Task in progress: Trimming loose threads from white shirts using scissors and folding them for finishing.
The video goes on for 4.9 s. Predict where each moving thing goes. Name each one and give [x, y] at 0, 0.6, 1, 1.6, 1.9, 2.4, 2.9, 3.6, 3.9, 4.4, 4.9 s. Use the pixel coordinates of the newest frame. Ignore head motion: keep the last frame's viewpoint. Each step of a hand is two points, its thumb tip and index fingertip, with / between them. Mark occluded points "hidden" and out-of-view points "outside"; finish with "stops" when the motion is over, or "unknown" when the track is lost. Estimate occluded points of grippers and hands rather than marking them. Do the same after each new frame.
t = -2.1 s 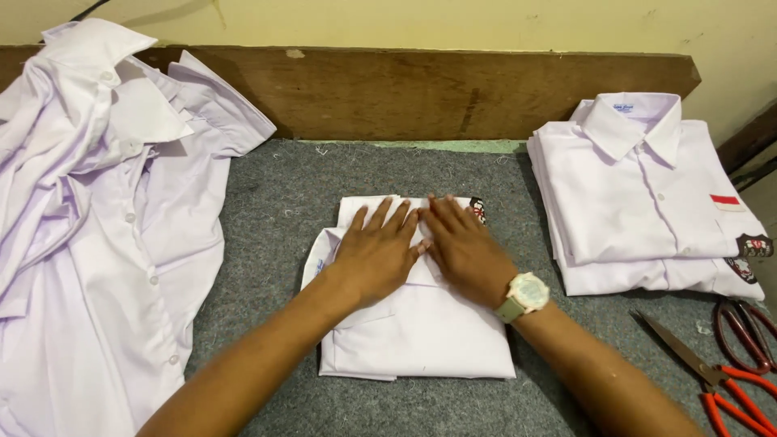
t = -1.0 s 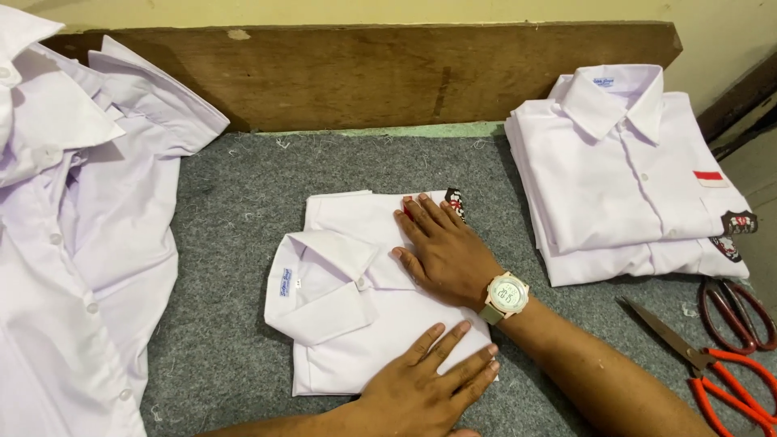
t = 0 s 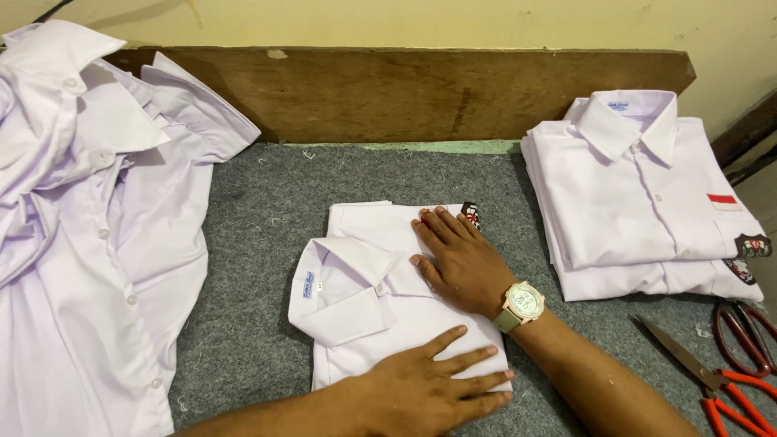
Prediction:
left hand: [471, 423]/[505, 395] [380, 290]/[374, 239] [377, 288]/[373, 248] [381, 284]/[371, 243] [318, 219]/[314, 213] [325, 224]/[322, 227] [326, 247]/[321, 233] [326, 243]/[324, 243] [333, 242]/[329, 238] [332, 242]/[332, 240] [314, 279]/[305, 247]
right hand: [415, 260]/[413, 222] [406, 298]/[398, 287] [406, 300]/[403, 294] [407, 304]/[411, 298] [420, 294]/[427, 286] [439, 260]/[444, 217] [443, 258]/[440, 222] [411, 310]/[393, 289] [412, 311]/[387, 292] [413, 313]/[388, 292] [422, 277]/[414, 268]

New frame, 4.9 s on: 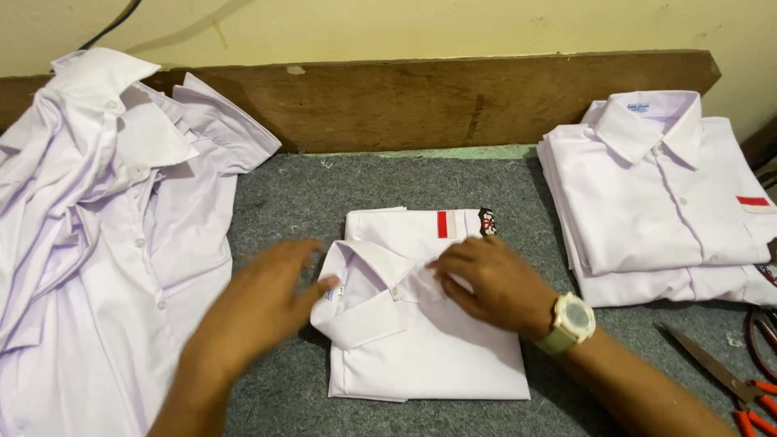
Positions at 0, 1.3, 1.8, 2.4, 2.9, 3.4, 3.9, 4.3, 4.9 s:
folded white shirt with flag patch: [424, 303] [424, 303] [424, 303] [424, 304] [441, 290] [436, 327] stops
left hand: [331, 285]/[324, 253] [365, 294]/[351, 288] [364, 388]/[327, 361] outside/[463, 433] [490, 406]/[513, 405] [323, 426]/[349, 409] [397, 305]/[385, 270] [394, 292]/[383, 310] [406, 290]/[395, 303]
right hand: [437, 282]/[430, 273] [362, 257]/[361, 239] [341, 330]/[353, 310] [402, 223]/[414, 218] [463, 206]/[484, 223] [512, 296]/[545, 306] [422, 295]/[399, 264] [412, 290]/[419, 281] [415, 276]/[422, 271]

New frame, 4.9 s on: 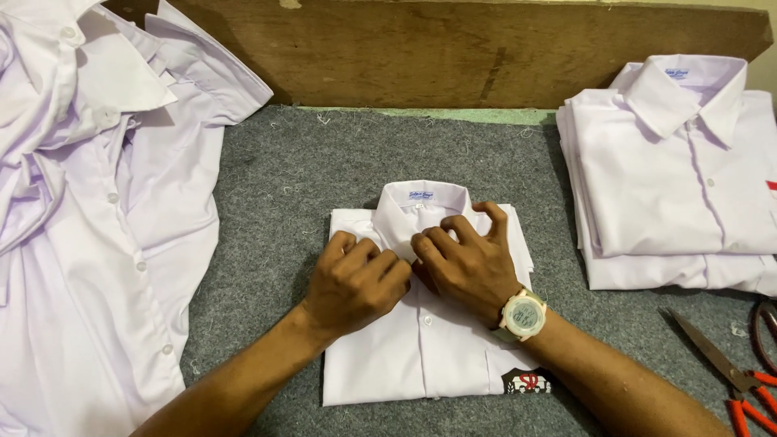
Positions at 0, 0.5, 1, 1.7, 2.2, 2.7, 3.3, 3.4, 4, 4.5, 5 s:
left hand: [406, 263]/[393, 275] [372, 254]/[359, 215] [420, 357]/[417, 287] [345, 327]/[346, 280] [334, 252]/[331, 255] [330, 254]/[329, 260] [332, 254]/[326, 265] [333, 256]/[329, 264] [345, 271]/[341, 255] [352, 273]/[357, 239] [357, 270]/[375, 252]
right hand: [415, 248]/[423, 243] [471, 226]/[472, 202] [479, 310]/[479, 258] [479, 353]/[475, 302] [521, 243]/[523, 258] [511, 245]/[522, 257] [516, 239]/[529, 245] [512, 240]/[527, 249] [519, 245]/[528, 245] [523, 236]/[522, 251] [516, 239]/[505, 247]

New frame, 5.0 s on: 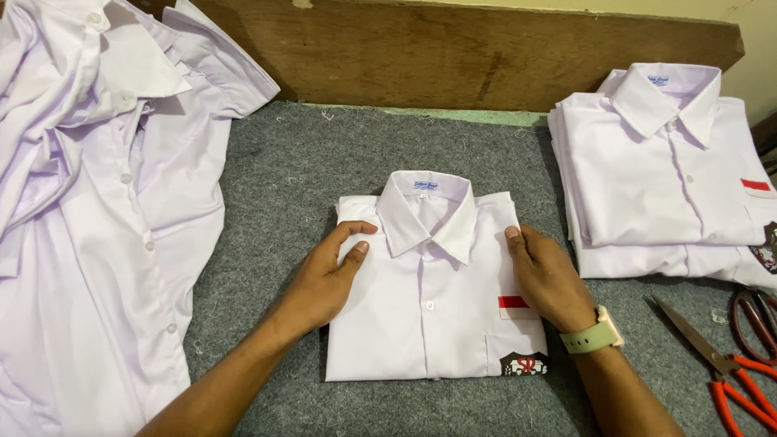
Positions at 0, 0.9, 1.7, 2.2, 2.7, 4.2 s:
folded white shirt with flag patch: [432, 282] [555, 235] [669, 155] [660, 154] stops
left hand: [361, 253]/[379, 238] [483, 193]/[487, 155] [610, 125]/[612, 98] [551, 140]/[545, 108] [388, 181]/[370, 152] [137, 62]/outside
right hand: [511, 228]/[500, 238] [661, 178]/[650, 194] [752, 114]/[755, 145] [708, 126]/[713, 104] [438, 189]/[448, 155] [340, 191]/[335, 159]

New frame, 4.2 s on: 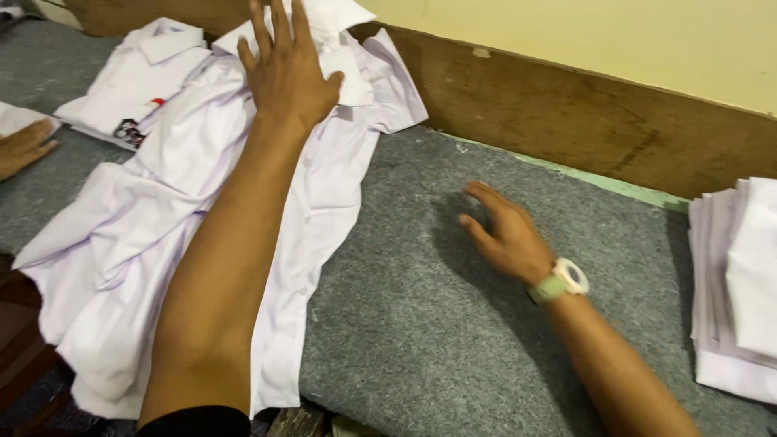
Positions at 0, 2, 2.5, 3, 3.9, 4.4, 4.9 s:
unbuttoned white shirt: [182, 200] hidden [564, 387] [551, 399] [573, 385] [546, 435] outside

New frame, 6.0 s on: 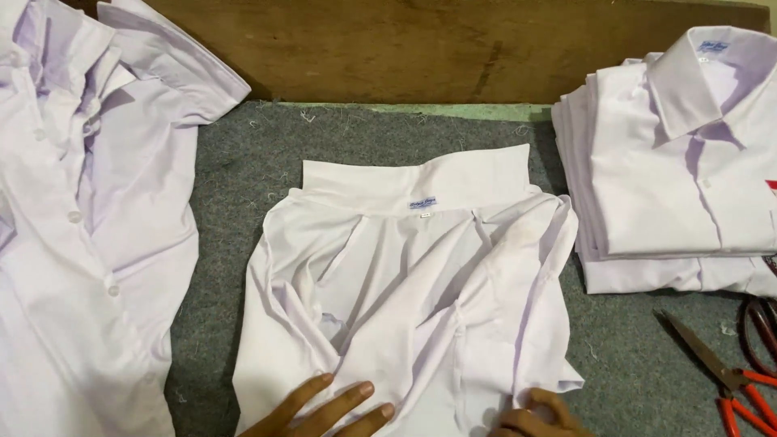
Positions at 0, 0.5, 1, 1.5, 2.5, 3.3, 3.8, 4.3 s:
scissors with bright red handles: [730, 379] [730, 379] [730, 379] [730, 379] [730, 379] [730, 379] [719, 393] [709, 253]
left hand: outside/[389, 415] outside/[157, 393] [298, 162]/[282, 166] [285, 173]/[270, 156] [387, 288]/[382, 191] [438, 304]/[449, 241] [439, 305]/[452, 249] [434, 188]/[440, 169]
right hand: [516, 423]/[491, 430] outside/[624, 374] [438, 207]/[438, 176] [448, 192]/[438, 166] [695, 277]/[677, 250] [771, 430]/outside [715, 432]/[738, 381] [634, 256]/[681, 193]

